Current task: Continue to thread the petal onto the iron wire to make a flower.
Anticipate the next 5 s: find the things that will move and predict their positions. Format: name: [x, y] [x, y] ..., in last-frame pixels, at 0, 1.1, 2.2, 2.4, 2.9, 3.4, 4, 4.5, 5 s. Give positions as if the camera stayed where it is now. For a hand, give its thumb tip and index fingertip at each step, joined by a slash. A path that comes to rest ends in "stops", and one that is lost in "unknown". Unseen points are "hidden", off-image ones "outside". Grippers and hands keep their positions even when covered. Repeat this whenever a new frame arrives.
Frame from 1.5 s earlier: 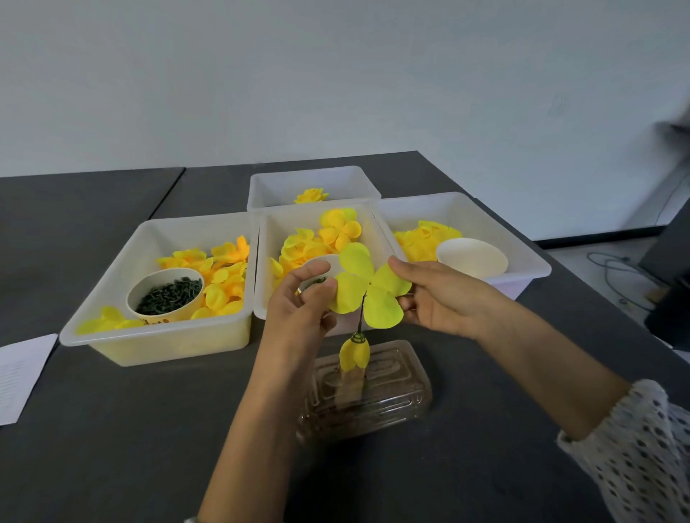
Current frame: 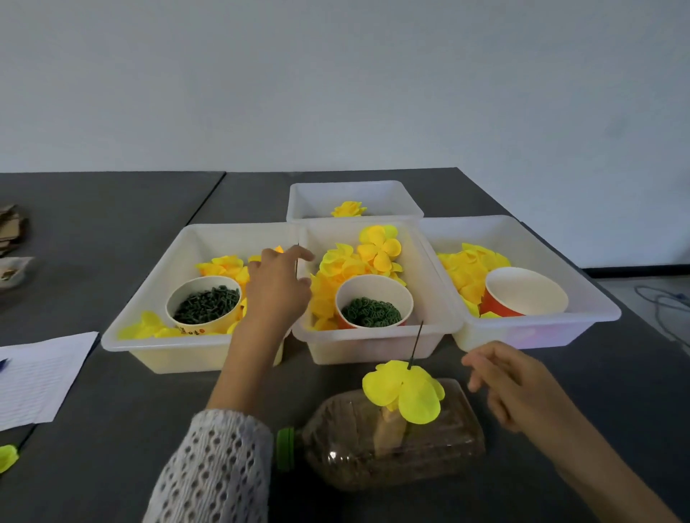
yellow rounded four-lobed petal: hidden [406, 336] [403, 324] [396, 317] [423, 336] [423, 333] [420, 328] [406, 372] [406, 386]
left hand: [302, 277]/[310, 256] [373, 309]/[375, 329] [403, 352]/[392, 341] [364, 318]/[371, 303] [375, 330]/[386, 318] [380, 340]/[383, 317] [382, 349]/[394, 349] [385, 388]/[391, 393] [373, 389]/[364, 398]
right hand: [466, 359]/[462, 368] [439, 352]/[419, 327] [423, 280]/[404, 305] [433, 289]/[425, 318] [455, 317]/[449, 346] [451, 306]/[446, 337] [439, 282]/[433, 312] [405, 323]/[411, 347] [444, 308]/[447, 337]

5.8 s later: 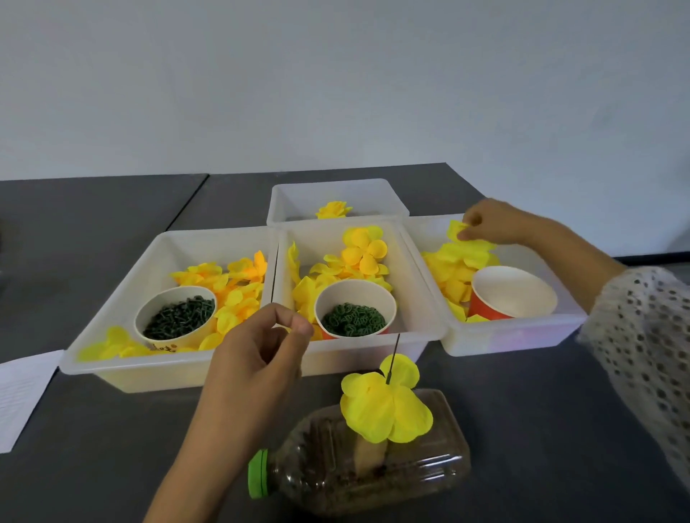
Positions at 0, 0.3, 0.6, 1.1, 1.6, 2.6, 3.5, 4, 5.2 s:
yellow pointed four-lobed petal: [466, 246] [467, 211] [435, 294] [390, 326] [397, 348] [398, 332] [387, 393] [388, 405] [388, 405]
left hand: [305, 323]/[308, 340] [345, 312]/[348, 335] [369, 288]/[383, 340] [341, 317]/[359, 364] [358, 338]/[360, 397] [351, 317]/[334, 370] [350, 375]/[338, 432] [292, 302]/[277, 357] [424, 344]/[423, 383]
right hand: [458, 239]/[478, 238] [463, 193]/[459, 202] [431, 262]/[402, 273] [437, 301]/[437, 352] [430, 327]/[447, 380] [434, 317]/[448, 361] [413, 371]/[440, 417] [451, 314]/[454, 309] [433, 282]/[420, 330]

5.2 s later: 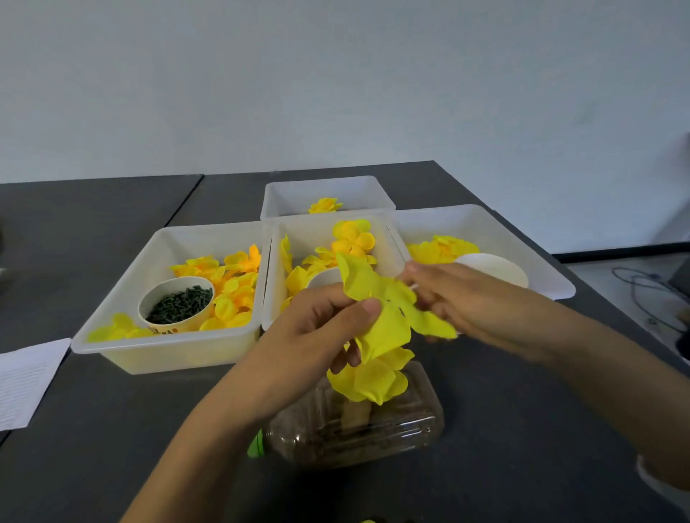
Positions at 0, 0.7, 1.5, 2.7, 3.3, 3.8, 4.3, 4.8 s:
yellow pointed four-lobed petal: [388, 305] [379, 296] [373, 312] [370, 365] stops
yellow pointed four-lobed petal: hidden hidden hidden hidden hidden [438, 243] [437, 220] [354, 319]
left hand: [388, 301]/[389, 337] [351, 305]/[346, 346] [350, 321]/[331, 361] [353, 362]/[333, 398] [309, 304]/[291, 350] [306, 299]/[297, 341] [341, 296]/[345, 326] [368, 287]/[387, 312]
right hand: [402, 257]/[392, 299] [397, 267]/[410, 301] [385, 287]/[386, 312] [380, 336]/[399, 361] [435, 248]/[413, 232] [442, 226]/[438, 226] [444, 188]/[439, 188] [347, 321]/[339, 311]

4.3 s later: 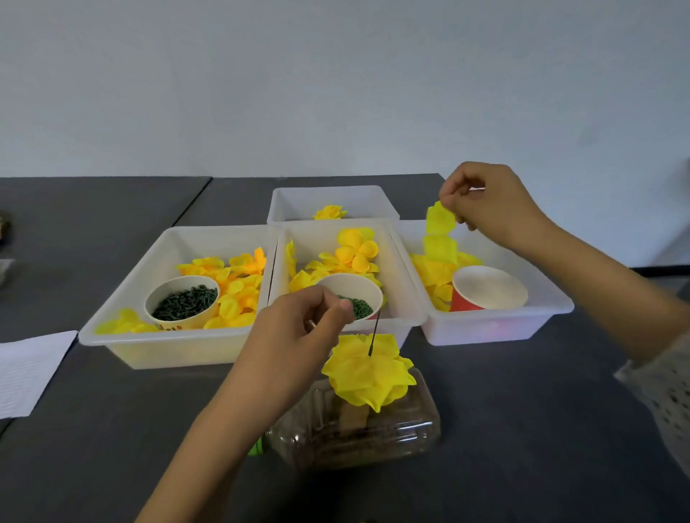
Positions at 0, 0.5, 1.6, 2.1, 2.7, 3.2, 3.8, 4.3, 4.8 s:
yellow pointed four-lobed petal: [441, 231] [360, 320] [381, 323] [376, 319] [379, 315] [371, 344] [368, 360] hidden hidden
left hand: [347, 299]/[349, 329] [373, 292]/[391, 316] [350, 320]/[349, 370] [345, 319]/[340, 366] [346, 311]/[345, 360] [341, 345]/[334, 389] [326, 348]/[289, 388] [383, 393]/[391, 334] [378, 412]/[383, 346]
right hand: [448, 201]/[444, 200] [352, 323]/[345, 313] [407, 303]/[416, 319] [405, 296]/[424, 316] [407, 295]/[421, 313] [400, 325]/[412, 347] [403, 311]/[413, 340] [454, 250]/[451, 250] [469, 294]/[473, 297]

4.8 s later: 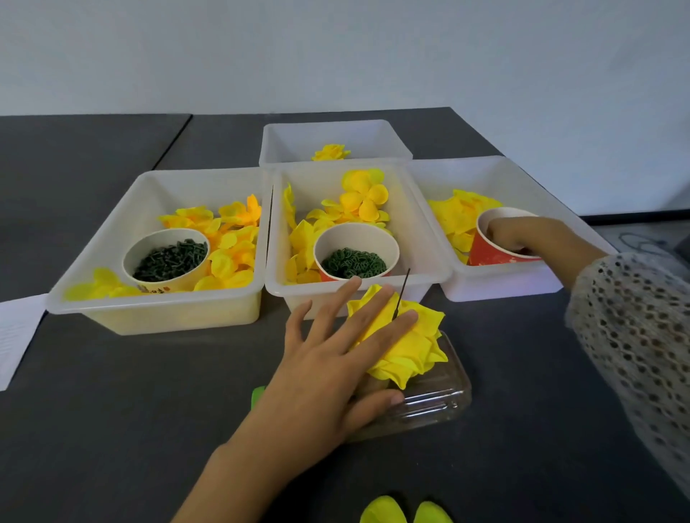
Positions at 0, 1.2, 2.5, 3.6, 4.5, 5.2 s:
green star-shaped calyx: hidden [468, 193] [398, 277] [388, 311] [406, 284] [375, 190]
yellow layered artificial flower: [401, 338] [401, 338] [401, 338] [401, 338] [393, 304] [377, 175]
left hand: [406, 387]/[410, 309] [401, 382]/[413, 310] [401, 380]/[412, 310] [402, 399]/[424, 338] [325, 329]/[334, 340] [338, 325]/[342, 343]
right hand: [493, 244]/[497, 247] [488, 195]/[502, 217] [414, 275]/[433, 282] [377, 302]/[395, 313] [385, 271]/[407, 290] [361, 164]/[345, 168]

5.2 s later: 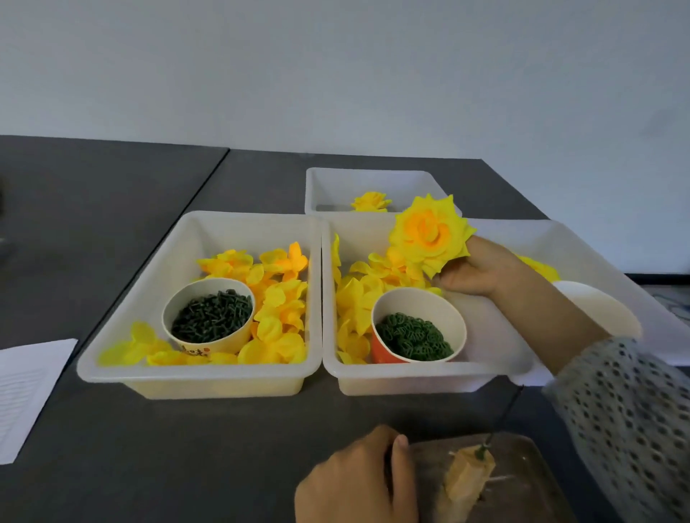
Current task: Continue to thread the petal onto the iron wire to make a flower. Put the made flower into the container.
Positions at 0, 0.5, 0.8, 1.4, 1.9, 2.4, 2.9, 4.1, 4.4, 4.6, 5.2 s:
yellow rounded four-lobed petal: outside outside outside outside outside outside [441, 246] hidden hidden hidden hidden
green star-shaped calyx: [423, 247] [405, 199] stops
yellow layered artificial flower: [430, 234] [408, 202] stops
plastic bottle stand with wire: [464, 488] [464, 488] [464, 488] [464, 488] [464, 488] [464, 488] [464, 488] [444, 500] stops
left hand: [412, 425]/[413, 445] [406, 424]/[389, 410] [401, 429]/[393, 441] [387, 425]/[381, 460] [383, 421]/[373, 450] [387, 423]/[381, 465] [390, 420]/[382, 473] [238, 286]/[236, 296] [201, 301]/[193, 296] [209, 295]/[190, 294] [208, 261]/[208, 262]
right hand: [424, 227]/[406, 230] [478, 231]/[468, 239] [645, 426]/[608, 443] outside outside outside [444, 282]/[486, 256] [537, 429]/[524, 447] [531, 426]/[524, 449] [526, 422]/[519, 447] [525, 424]/[517, 446]

